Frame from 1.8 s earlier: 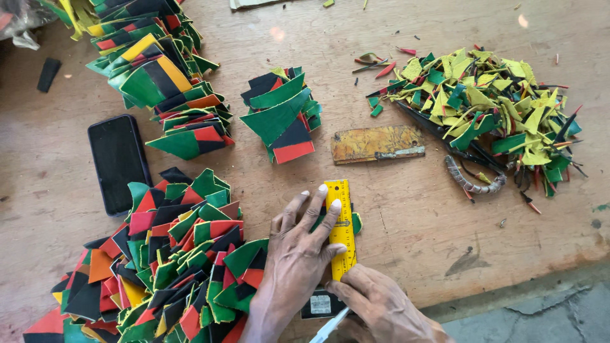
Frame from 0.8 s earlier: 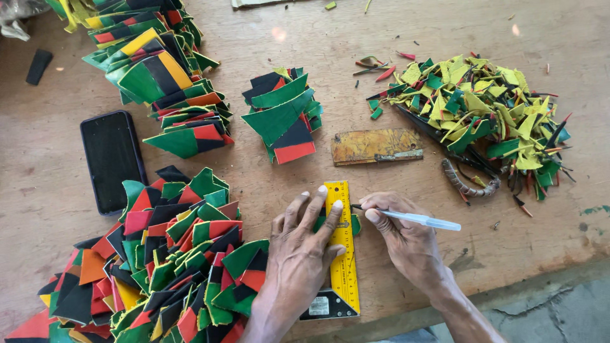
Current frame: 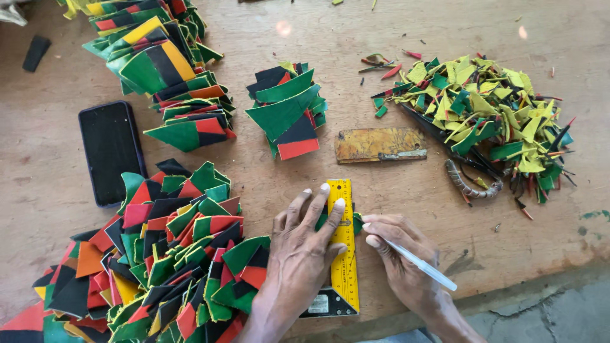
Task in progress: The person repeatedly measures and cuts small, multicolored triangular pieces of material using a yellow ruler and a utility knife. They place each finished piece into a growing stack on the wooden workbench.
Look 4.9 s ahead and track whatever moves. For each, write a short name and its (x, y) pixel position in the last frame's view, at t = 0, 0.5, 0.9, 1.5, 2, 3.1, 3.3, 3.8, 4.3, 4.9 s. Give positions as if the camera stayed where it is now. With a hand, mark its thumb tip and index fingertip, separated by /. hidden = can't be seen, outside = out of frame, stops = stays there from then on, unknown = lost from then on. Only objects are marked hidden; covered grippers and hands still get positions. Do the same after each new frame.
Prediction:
yellow try square ruler: (342, 236) (342, 233) (353, 232) (415, 215) (416, 212) (415, 209) (415, 212) (413, 205) (414, 207) (333, 237)
pale blue pen: (415, 259) (417, 247) (352, 325) (382, 288) (379, 280) (377, 275) (376, 274) (379, 274) (394, 308) (335, 333)
red, black and green striped piece: (340, 220) (340, 218) (339, 220) (344, 220) (297, 108) stops
notched green piece with red and black end: (248, 261) (248, 261) (248, 261) (248, 261) (248, 261) (307, 285) (342, 265) (325, 250) (330, 218) (331, 225)
left hand: (342, 250)/(341, 204) (340, 249)/(339, 203) (330, 242)/(326, 193) (340, 236)/(329, 198) (315, 167)/(269, 96) (306, 280)/(312, 271) (331, 256)/(348, 235) (321, 260)/(317, 222) (341, 254)/(323, 206) (314, 247)/(317, 201)
right hand: (368, 237)/(367, 225) (371, 228)/(369, 217) (361, 319)/(352, 282) (386, 289)/(393, 255) (383, 282)/(391, 250) (380, 279)/(387, 245) (377, 279)/(388, 246) (380, 278)/(387, 244) (374, 287)/(391, 250) (352, 318)/(332, 287)

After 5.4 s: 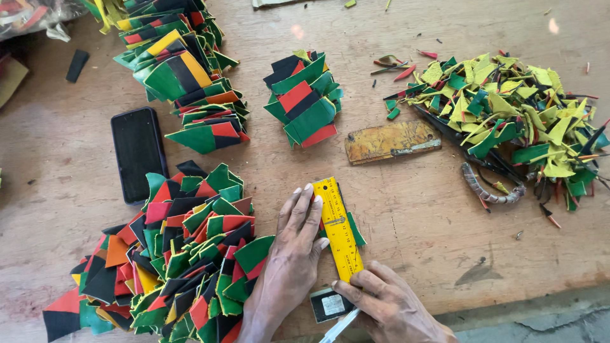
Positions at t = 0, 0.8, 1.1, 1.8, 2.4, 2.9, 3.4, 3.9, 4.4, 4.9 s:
yellow try square ruler: (339, 233) (339, 231) (340, 231) (340, 231) (339, 234) (339, 233) (338, 232) (342, 234) (423, 208) (401, 210)
pale blue pen: (339, 327) (341, 324) (343, 324) (343, 323) (446, 252) (403, 247) (402, 248) (333, 324) (403, 311) (379, 297)
notched green piece with red and black end: (337, 222) (337, 219) (338, 218) (338, 218) (336, 222) (333, 221) (333, 221) (337, 229) (339, 224) (335, 237)
left hand: (321, 241)/(318, 198) (320, 242)/(326, 197) (318, 242)/(327, 198) (321, 241)/(326, 198) (339, 248)/(322, 202) (339, 247)/(322, 201) (338, 246)/(321, 200) (307, 242)/(314, 189) (331, 227)/(323, 179) (328, 242)/(307, 205)
right hand: (356, 316)/(338, 286) (352, 315)/(336, 285) (347, 317)/(335, 283) (343, 319)/(335, 284) (400, 246)/(389, 233) (362, 233)/(358, 223) (361, 232)/(357, 224) (360, 316)/(344, 293) (420, 298)/(407, 261) (404, 295)/(387, 259)

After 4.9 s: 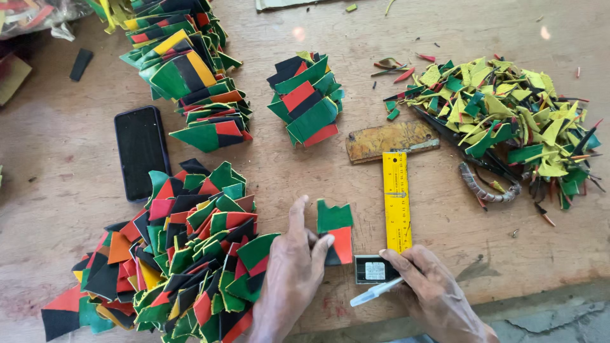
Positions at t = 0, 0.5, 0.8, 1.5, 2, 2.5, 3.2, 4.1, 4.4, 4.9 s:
yellow try square ruler: (397, 206) (347, 231) stops
pale blue pen: (377, 291) (341, 325) (338, 323) (336, 320) (338, 319) (340, 318) (341, 317) (412, 209) (410, 203) (410, 203)
notched green piece with red and black end: (335, 232) (345, 217) (354, 213) (342, 209) (342, 209) (342, 208) (343, 208) (338, 211) stops
left hand: (328, 237)/(307, 202) (328, 238)/(326, 223) (327, 241)/(337, 195) (326, 237)/(345, 201) (337, 246)/(345, 203) (347, 249)/(346, 202) (347, 249)/(345, 202) (344, 252)/(340, 203) stops
right hand: (402, 288)/(384, 253) (361, 318)/(342, 285) (359, 316)/(340, 280) (355, 310)/(338, 277) (352, 310)/(338, 276) (355, 311)/(339, 276) (354, 310)/(339, 274) (372, 202)/(367, 193) (370, 196)/(367, 189) (370, 196)/(366, 190)

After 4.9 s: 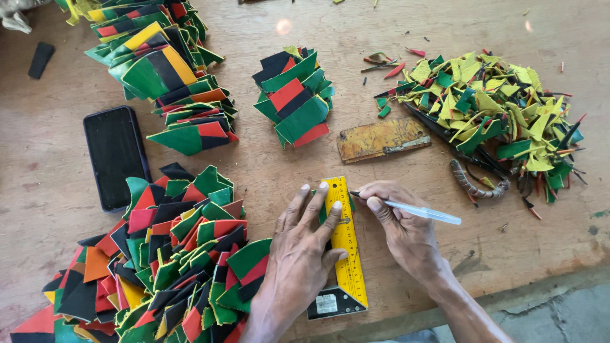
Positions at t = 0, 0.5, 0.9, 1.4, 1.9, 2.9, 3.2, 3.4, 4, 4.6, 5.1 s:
yellow try square ruler: (344, 232) (344, 231) (344, 231) (384, 233) (418, 213) (418, 209) (425, 207) (420, 209) (429, 201) stops
pale blue pen: (410, 209) (417, 230) (431, 255) (365, 314) (381, 273) (380, 262) (397, 295) (344, 266) (374, 248) (376, 137) (357, 191)
notched green piece with red and black end: (335, 215) (336, 215) (337, 215) (339, 223) (342, 225) (306, 122) stops
curved green piece with crimson and black stripes: (252, 268) (252, 268) (252, 268) (252, 268) (252, 268) (252, 268) (262, 267) (268, 267) (327, 230) (328, 217) (331, 214)
rusty yellow metal plate: (383, 140) (383, 140) (383, 140) (383, 140) (383, 140) (383, 140) (383, 140) (383, 140) (383, 140) (379, 148) (356, 209)
left hand: (343, 257)/(337, 207) (343, 257)/(338, 207) (342, 256)/(337, 210) (326, 238)/(313, 186) (332, 225)/(325, 208) (324, 167)/(305, 114) (289, 240)/(285, 201) (269, 281)/(258, 238) (301, 227)/(298, 191) (331, 249)/(317, 186) (334, 243)/(331, 198)
right hand: (369, 202)/(364, 195) (374, 224)/(370, 219) (383, 264)/(381, 268) (370, 316)/(378, 281) (375, 280)/(393, 249) (374, 278)/(393, 248) (372, 279)/(387, 258) (355, 287)/(360, 253) (378, 284)/(387, 235) (393, 147)/(394, 120) (363, 220)/(363, 187)

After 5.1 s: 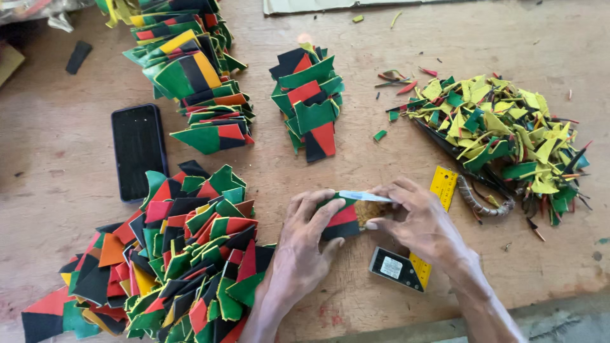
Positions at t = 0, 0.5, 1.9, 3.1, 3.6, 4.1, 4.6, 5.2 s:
yellow try square ruler: (434, 214) (434, 214) (435, 222) (346, 237) stops
pale blue pen: (366, 197) (365, 197) (382, 277) (335, 328) (335, 327) (334, 328) (335, 330) (420, 219)
rusty yellow metal plate: (364, 214) (363, 214) (404, 141) stops
left hand: (341, 245)/(341, 201) (346, 254)/(347, 226) (340, 239)/(345, 216) (331, 240)/(341, 205) (328, 243)/(342, 208) (332, 241)/(341, 208) (344, 253)/(341, 211) (342, 250)/(343, 208)
right hand: (370, 226)/(372, 194) (371, 232)/(372, 196) (400, 302)/(404, 261) (358, 322)/(339, 289) (358, 325)/(339, 289) (353, 324)/(337, 289) (353, 328)/(339, 292) (381, 213)/(375, 205)

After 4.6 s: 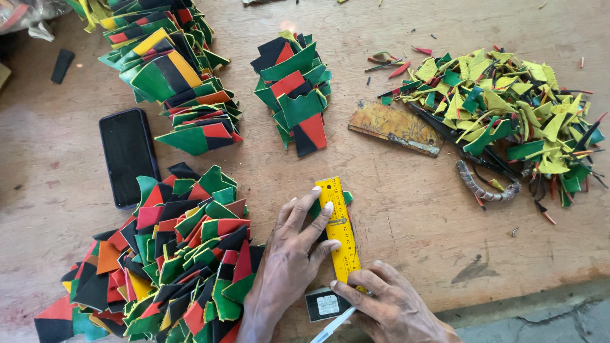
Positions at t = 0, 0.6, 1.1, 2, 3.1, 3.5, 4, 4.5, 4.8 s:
yellow try square ruler: (339, 232) (340, 236) (340, 235) (340, 233) (339, 233) (407, 210) (395, 214) (343, 230) (342, 229)
pale blue pen: (334, 325) (413, 209) (402, 209) (420, 243) (338, 318) (383, 283) (372, 300) (338, 327) (338, 327)
left hand: (337, 248)/(331, 206) (335, 245)/(333, 202) (337, 244)/(332, 201) (335, 243)/(332, 200) (322, 239)/(330, 196) (318, 240)/(300, 191) (338, 247)/(318, 191) (326, 240)/(330, 203) (326, 240)/(330, 204)
right hand: (353, 322)/(335, 287) (372, 206)/(366, 197) (360, 205)/(357, 199) (372, 237)/(370, 231) (354, 317)/(343, 281) (383, 296)/(383, 250) (390, 300)/(379, 265) (370, 314)/(342, 286) (364, 314)/(339, 285)

